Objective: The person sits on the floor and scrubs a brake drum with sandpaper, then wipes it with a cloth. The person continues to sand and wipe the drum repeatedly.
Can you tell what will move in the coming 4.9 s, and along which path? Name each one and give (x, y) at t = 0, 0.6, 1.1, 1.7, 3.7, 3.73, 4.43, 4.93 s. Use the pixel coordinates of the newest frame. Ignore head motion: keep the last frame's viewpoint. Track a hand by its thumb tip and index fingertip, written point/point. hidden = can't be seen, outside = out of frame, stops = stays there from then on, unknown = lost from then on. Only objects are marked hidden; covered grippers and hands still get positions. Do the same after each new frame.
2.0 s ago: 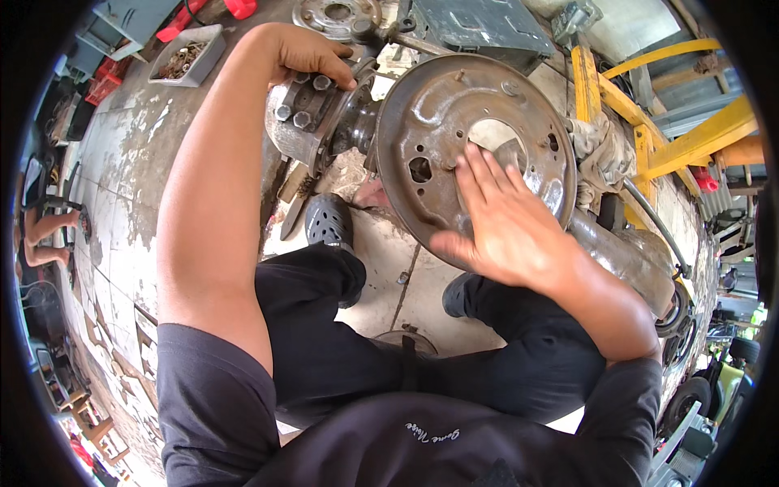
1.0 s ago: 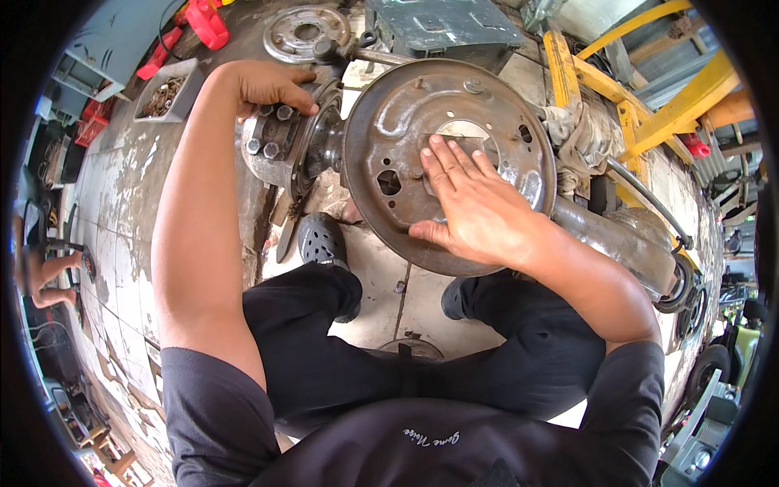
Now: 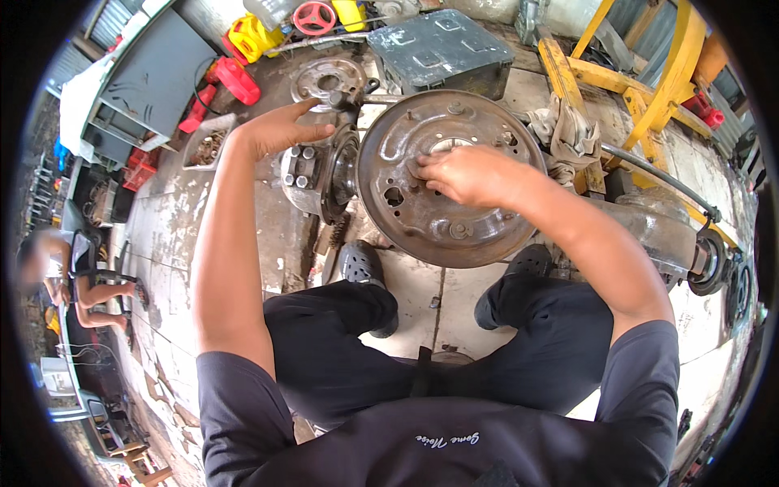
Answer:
brown sandpaper sheet: (433, 168) (396, 107) (377, 185) (377, 196) (374, 133) (373, 129) (376, 157) (376, 146)
left hand: (332, 132)/(311, 101) (379, 123)/(377, 108) (393, 223)/(390, 188) (432, 229)/(396, 183) (421, 161)/(400, 131) (414, 157)/(400, 131) (440, 197)/(399, 144) (442, 198)/(402, 146)
right hand: (436, 187)/(427, 173) (450, 99)/(452, 66) (471, 149)/(475, 101) (472, 154)/(471, 107) unknown

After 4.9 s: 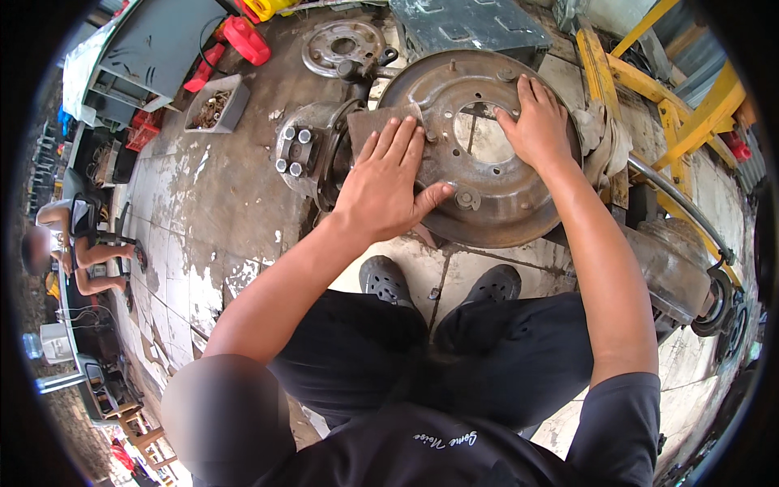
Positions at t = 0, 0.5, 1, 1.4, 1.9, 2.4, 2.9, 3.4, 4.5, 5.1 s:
brown sandpaper sheet: (383, 134) (383, 131) (375, 123) (381, 147) (374, 139) (392, 166) (382, 155) (379, 157) (379, 137) (378, 146)
left hand: (453, 203)/(413, 135) (442, 208)/(414, 145) (414, 151)/(408, 117) (416, 177)/(413, 140) (418, 167)/(412, 131) (425, 190)/(422, 150) (452, 206)/(414, 137) (455, 200)/(410, 128) (463, 190)/(413, 114) (461, 195)/(411, 122)

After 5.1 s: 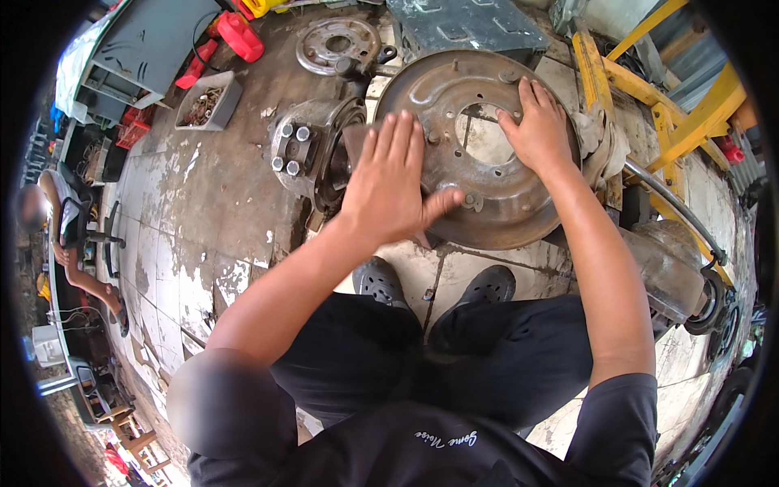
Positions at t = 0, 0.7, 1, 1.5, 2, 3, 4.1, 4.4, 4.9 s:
brown sandpaper sheet: (375, 146) (378, 156) (371, 142) (382, 156) (378, 142) (389, 165) (396, 174) (388, 168) (386, 170)
left hand: (460, 197)/(408, 122) (459, 208)/(410, 132) (451, 200)/(405, 125) (456, 208)/(412, 131) (454, 207)/(411, 135) (446, 213)/(412, 142) (463, 218)/(417, 141) (460, 210)/(410, 134) (453, 216)/(410, 144)

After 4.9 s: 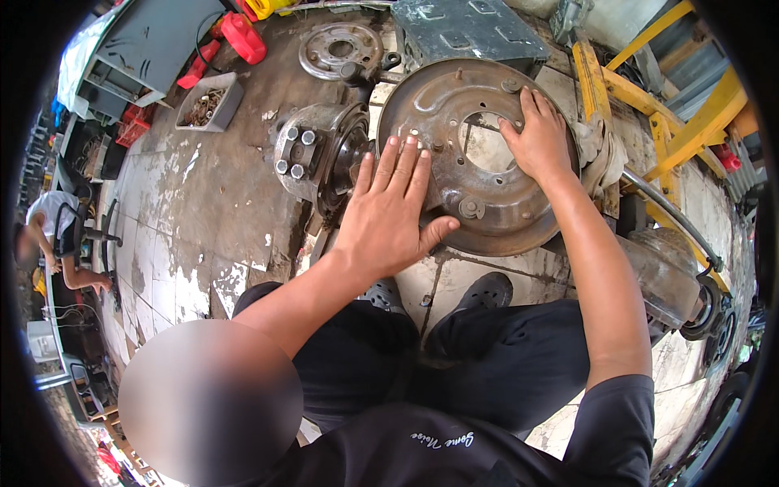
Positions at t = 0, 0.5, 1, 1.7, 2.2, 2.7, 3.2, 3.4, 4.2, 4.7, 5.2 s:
brown sandpaper sheet: (389, 174) (393, 175) (379, 159) (400, 183) (380, 164) (378, 156) (377, 149) (386, 155) (378, 141) (378, 152) (378, 162)
left hand: (454, 221)/(413, 149) (451, 228)/(417, 156) (461, 217)/(414, 141) (458, 238)/(422, 162) (456, 227)/(413, 151) unknown

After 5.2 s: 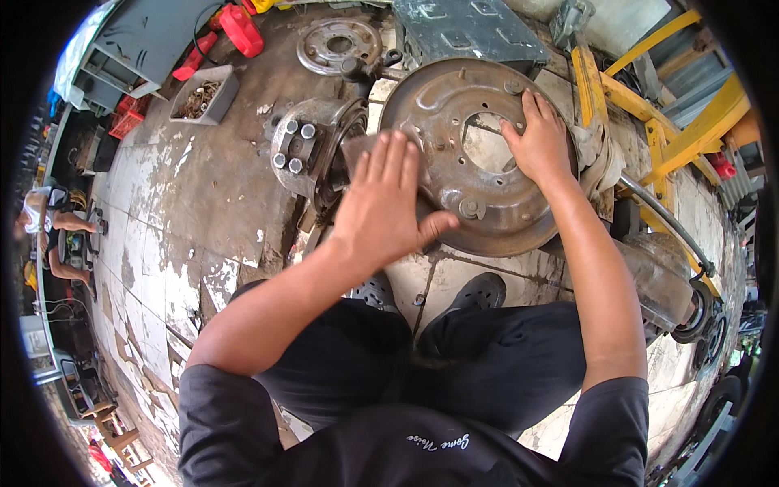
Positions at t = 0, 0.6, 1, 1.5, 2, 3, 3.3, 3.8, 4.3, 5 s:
brown sandpaper sheet: (380, 159) (391, 150) (420, 191) (409, 166) (410, 160) (418, 178) (419, 175) (403, 174) (386, 150) (385, 150)
left hand: (457, 228)/(409, 146) (456, 239)/(434, 164) (446, 229)/(426, 163) (448, 247)/(433, 172) (455, 233)/(432, 160) (458, 241)/(432, 168) (462, 245)/(437, 168) (460, 240)/(424, 161) (444, 220)/(410, 144) (447, 212)/(403, 136)

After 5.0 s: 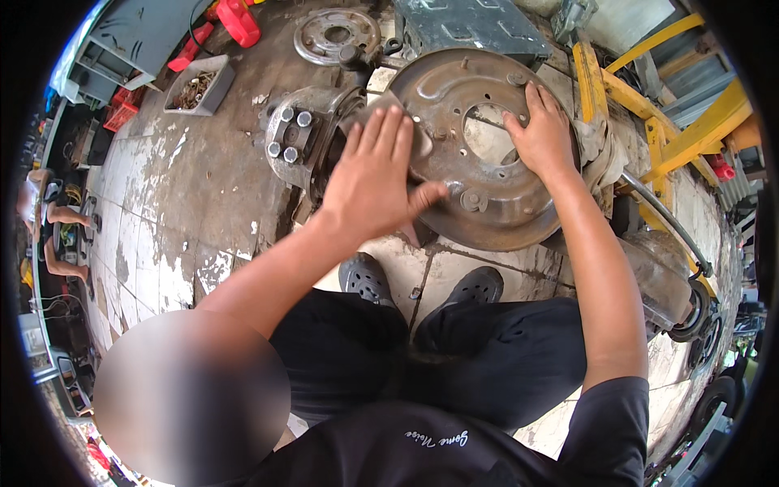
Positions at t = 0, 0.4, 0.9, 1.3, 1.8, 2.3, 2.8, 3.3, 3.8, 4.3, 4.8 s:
brown sandpaper sheet: (386, 134) (417, 162) (399, 144) (412, 158) (409, 150) (386, 125) (414, 169) (388, 127) (402, 133) (403, 134) (409, 167)
left hand: (449, 199)/(404, 120) (469, 234)/(433, 145) (458, 207)/(415, 126) (463, 215)/(426, 130) (456, 203)/(421, 118) (444, 188)/(404, 110) (457, 232)/(428, 147) (450, 194)/(407, 118) (456, 178)/(413, 110) (459, 181)/(413, 111) (470, 216)/(421, 138)

